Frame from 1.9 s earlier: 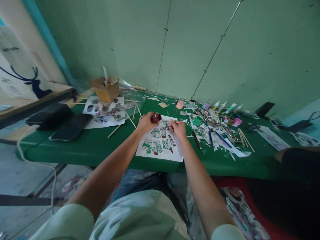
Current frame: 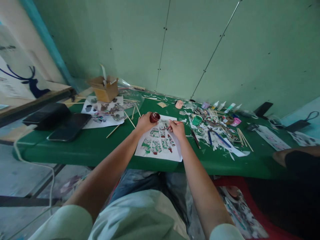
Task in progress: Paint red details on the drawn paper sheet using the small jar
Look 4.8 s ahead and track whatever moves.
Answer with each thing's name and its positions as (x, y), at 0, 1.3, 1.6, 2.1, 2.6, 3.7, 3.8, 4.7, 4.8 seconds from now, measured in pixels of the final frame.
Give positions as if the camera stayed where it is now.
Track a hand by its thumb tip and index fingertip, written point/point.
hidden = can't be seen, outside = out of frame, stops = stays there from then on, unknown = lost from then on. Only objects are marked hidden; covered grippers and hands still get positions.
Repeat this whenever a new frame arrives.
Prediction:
right hand: (169, 119)/(169, 126) (177, 115)/(173, 120) (175, 116)/(172, 122) (175, 117)/(172, 122) (172, 117)/(171, 125) (170, 119)/(170, 126) stops

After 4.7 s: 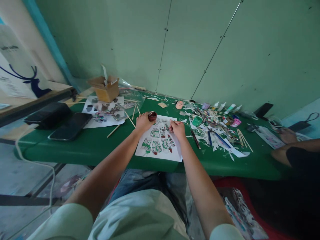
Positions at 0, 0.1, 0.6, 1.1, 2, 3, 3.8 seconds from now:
small jar of red paint: (152, 117) (152, 117) (152, 116) (152, 116) (157, 120) stops
left hand: (155, 121)/(150, 115) (155, 121)/(150, 115) (155, 121)/(150, 115) (155, 121)/(150, 115) (157, 126)/(159, 115) stops
right hand: (170, 120)/(170, 127) (171, 119)/(170, 126) (170, 120)/(170, 126) (170, 119)/(171, 126) (176, 116)/(172, 121) (171, 119)/(169, 122) (176, 116)/(172, 121)

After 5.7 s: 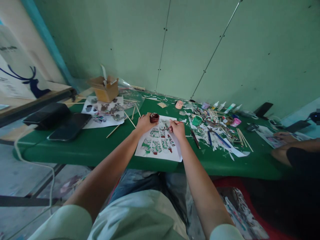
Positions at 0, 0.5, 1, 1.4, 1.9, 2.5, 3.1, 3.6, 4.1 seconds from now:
left hand: (158, 123)/(153, 116) (158, 123)/(153, 116) (158, 123)/(153, 116) (158, 123)/(153, 116) (158, 123)/(154, 115) (157, 126)/(160, 116) (158, 126)/(159, 115) (158, 124)/(155, 114) (158, 123)/(154, 116)

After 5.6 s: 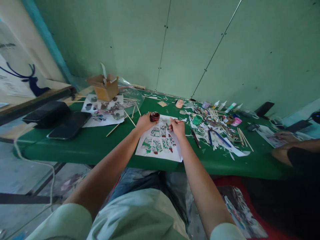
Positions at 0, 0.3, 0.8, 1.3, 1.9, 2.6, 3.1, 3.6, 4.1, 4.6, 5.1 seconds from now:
right hand: (171, 118)/(172, 125) (168, 118)/(170, 126) (168, 119)/(170, 126) (168, 119)/(170, 126) (168, 119)/(170, 126) (169, 118)/(170, 126) (169, 119)/(171, 126) (169, 119)/(171, 126) (170, 119)/(171, 126) (170, 119)/(172, 126) (178, 114)/(176, 122)

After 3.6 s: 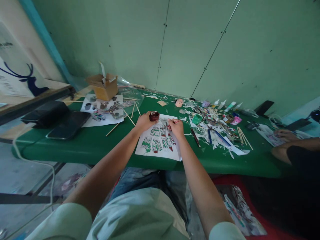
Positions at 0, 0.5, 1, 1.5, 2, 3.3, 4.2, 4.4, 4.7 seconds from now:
left hand: (158, 122)/(153, 114) (158, 121)/(153, 114) (158, 121)/(153, 114) (159, 123)/(156, 113) (159, 125)/(161, 115) (157, 122)/(152, 108) stops
right hand: (169, 119)/(171, 126) (169, 118)/(171, 125) (169, 119)/(171, 126) (178, 114)/(176, 121) (176, 114)/(172, 120) (171, 117)/(171, 125) stops

